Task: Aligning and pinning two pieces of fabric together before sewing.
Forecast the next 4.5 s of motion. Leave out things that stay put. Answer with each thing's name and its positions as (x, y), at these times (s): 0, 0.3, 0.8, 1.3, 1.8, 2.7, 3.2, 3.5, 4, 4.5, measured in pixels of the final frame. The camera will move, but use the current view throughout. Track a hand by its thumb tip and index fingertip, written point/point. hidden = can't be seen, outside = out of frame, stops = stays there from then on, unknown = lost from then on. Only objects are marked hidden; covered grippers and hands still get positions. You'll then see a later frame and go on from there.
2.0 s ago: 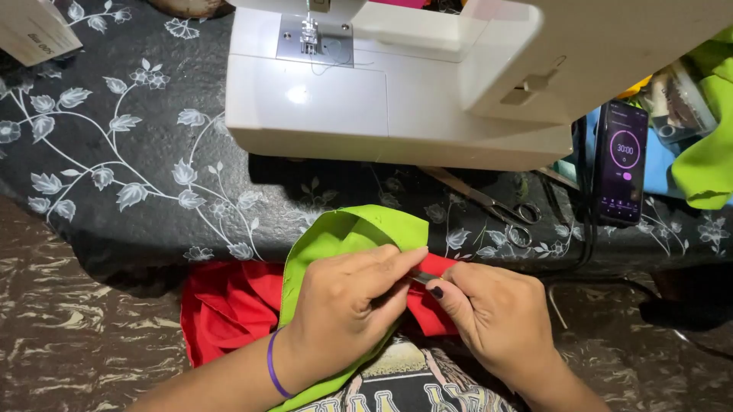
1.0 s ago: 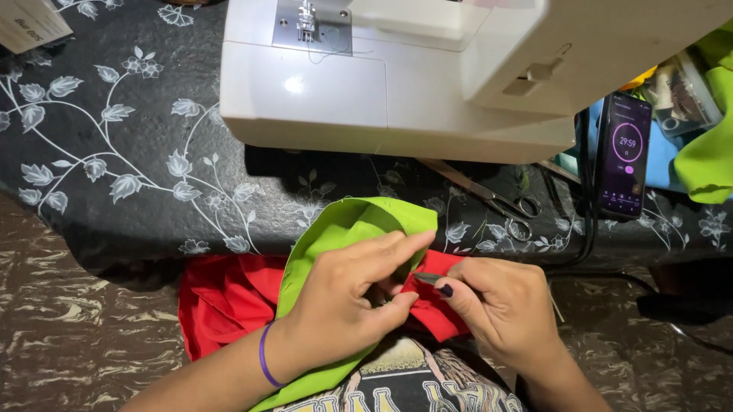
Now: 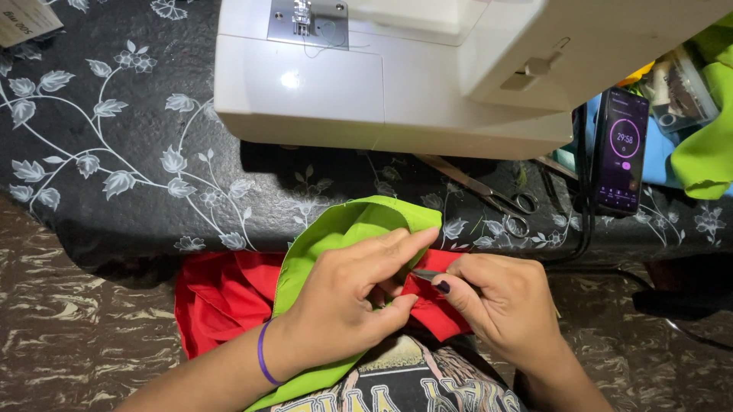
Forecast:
lime green fabric: (329, 236) (329, 236) (329, 237) (328, 237) (330, 239) (355, 232) (359, 218) (349, 214) (336, 225) (334, 229)
small thread snips: (432, 276) (431, 279) (440, 275) (440, 277) (438, 279) (481, 227) (459, 224) (467, 231) (432, 270) (433, 270)
left hand: (412, 293)/(437, 231) (405, 299)/(437, 224) (405, 303)/(429, 215) (406, 304)/(429, 216) (409, 307)/(434, 220) (409, 315)/(428, 214) (443, 278)/(443, 269) (421, 268)/(427, 239) stops
right hand: (441, 278)/(447, 293) (437, 279)/(448, 298) (447, 278)/(448, 291) (448, 278)/(447, 293) (443, 279)/(451, 294) (441, 231)/(450, 244) (424, 228)/(441, 252) (465, 238)/(438, 234) (441, 270)/(457, 295) (441, 270)/(457, 295)

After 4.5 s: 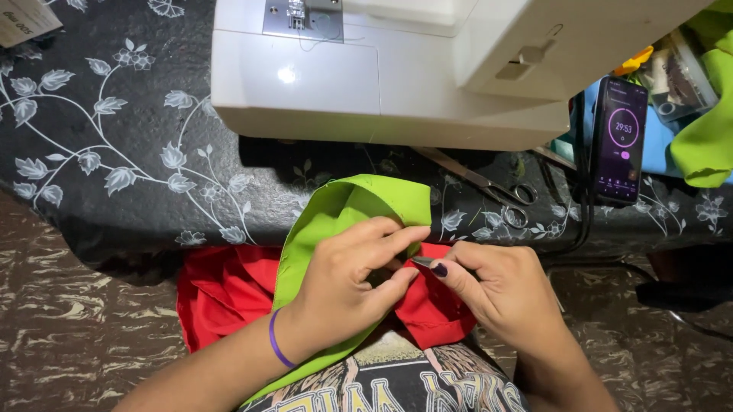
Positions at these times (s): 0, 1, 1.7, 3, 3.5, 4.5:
small thread snips: (431, 263) (433, 266) (435, 269) (435, 286) (440, 276) (439, 281)
left hand: (415, 264)/(428, 233) (415, 267)/(430, 233) (417, 271)/(433, 233) (417, 280)/(441, 230) (419, 287)/(442, 228) (412, 295)/(441, 227)
right hand: (439, 263)/(455, 288) (441, 264)/(457, 291) (441, 266)/(455, 293) (441, 284)/(458, 309) (444, 276)/(454, 298) (445, 280)/(472, 305)

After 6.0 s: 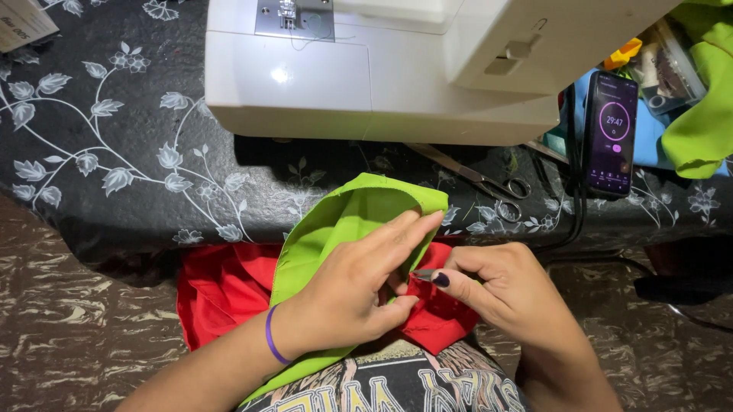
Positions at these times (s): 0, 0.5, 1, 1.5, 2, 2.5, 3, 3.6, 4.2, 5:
lime green fabric: (331, 232) (331, 234) (334, 236) (338, 222) (337, 214) (333, 212) (329, 217) (326, 226) stops
small thread snips: (432, 276) (438, 284) (476, 252) (470, 218) (450, 226) (442, 280) (432, 307) (429, 274) (427, 280) (435, 276)
left hand: (410, 295)/(437, 220) (411, 300)/(440, 223) (408, 315)/(441, 217) (397, 298)/(420, 276) (426, 258)/(422, 257) (396, 247)/(411, 233) (403, 269)/(416, 241) (405, 273)/(423, 250) (405, 277)/(427, 239) (407, 277)/(428, 240)
right hand: (435, 275)/(449, 297) (440, 282)/(472, 307) (430, 289)/(442, 260) (433, 222)/(442, 239) (421, 228)/(419, 245) (424, 282)/(423, 272) (405, 335)/(407, 299) (441, 272)/(453, 300) (436, 276)/(444, 304) (445, 274)/(459, 302)

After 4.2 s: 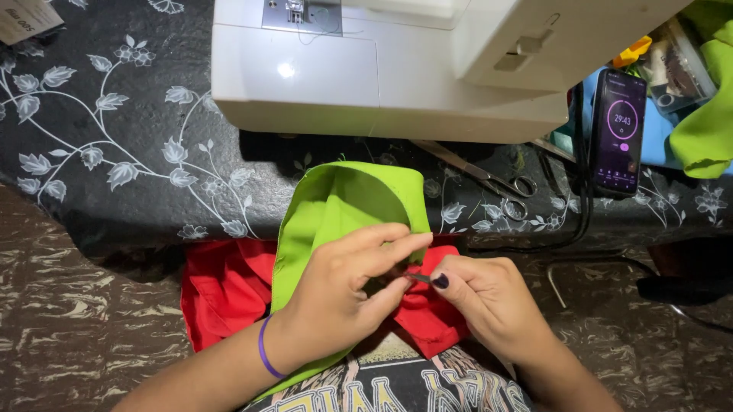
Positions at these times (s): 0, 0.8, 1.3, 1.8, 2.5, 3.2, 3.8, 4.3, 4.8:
left hand: (407, 276)/(430, 238) (409, 276)/(432, 239) (412, 281)/(437, 243) (404, 285)/(430, 232) (405, 289)/(437, 234) (405, 287)/(438, 235) (412, 293)/(445, 237) (404, 297)/(435, 226) (403, 299)/(440, 227)
right hand: (438, 275)/(447, 303) (447, 273)/(461, 301) (445, 273)/(465, 303) (452, 273)/(429, 290) (448, 273)/(434, 295) (449, 274)/(437, 296) (439, 270)/(465, 305) stops

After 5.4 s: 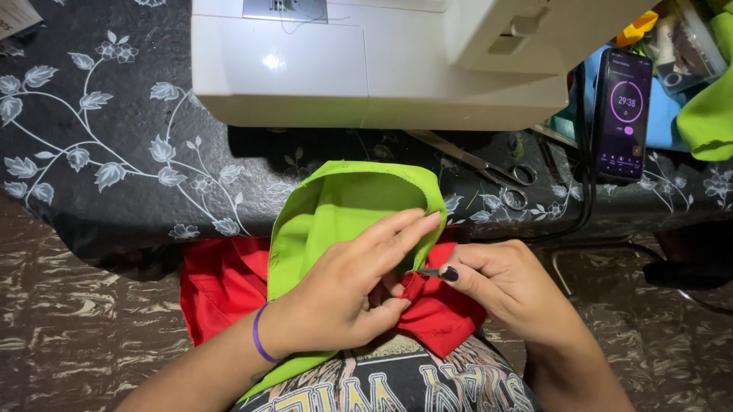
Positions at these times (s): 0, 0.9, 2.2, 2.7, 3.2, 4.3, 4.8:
lime green fabric: (329, 229) (330, 229) (337, 221) (341, 211) (337, 203) (329, 211) (329, 210)
small thread snips: (436, 272) (441, 274) (495, 203) (470, 210) (430, 259) stops
left hand: (401, 297)/(436, 222) (402, 298)/(440, 221) (394, 294)/(427, 241) (429, 266)/(432, 255) (412, 261)/(425, 227) (411, 263)/(429, 226) (410, 266)/(429, 217)
right hand: (444, 268)/(446, 293) (449, 272)/(457, 298) (457, 203)/(461, 217) (435, 212)/(451, 232) (441, 258)/(447, 285) (436, 251)/(459, 286) (441, 255)/(457, 286)

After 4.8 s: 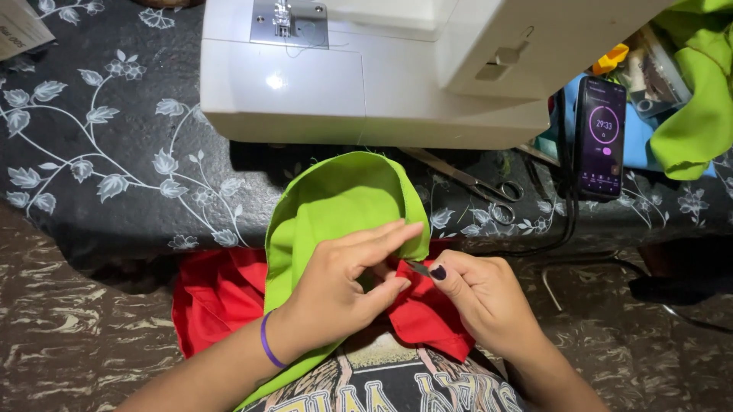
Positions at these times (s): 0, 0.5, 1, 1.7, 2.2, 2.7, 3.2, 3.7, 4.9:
small thread snips: (426, 270) (424, 270) (424, 271) (426, 274) (426, 275) (426, 275) (425, 276) (424, 274) (458, 255)
left hand: (403, 278)/(422, 231) (406, 282)/(424, 233) (403, 288)/(424, 230) (403, 291)/(425, 227) (397, 294)/(426, 225) (401, 292)/(429, 224) (402, 298)/(422, 217) (403, 302)/(420, 212) (397, 265)/(418, 227)
right hand: (433, 268)/(449, 298) (432, 267)/(447, 297) (430, 268)/(440, 300) (433, 271)/(426, 295) (435, 272)/(431, 298) (432, 272)/(425, 296) (434, 274)/(430, 300) (431, 271)/(423, 298) (434, 245)/(424, 247)

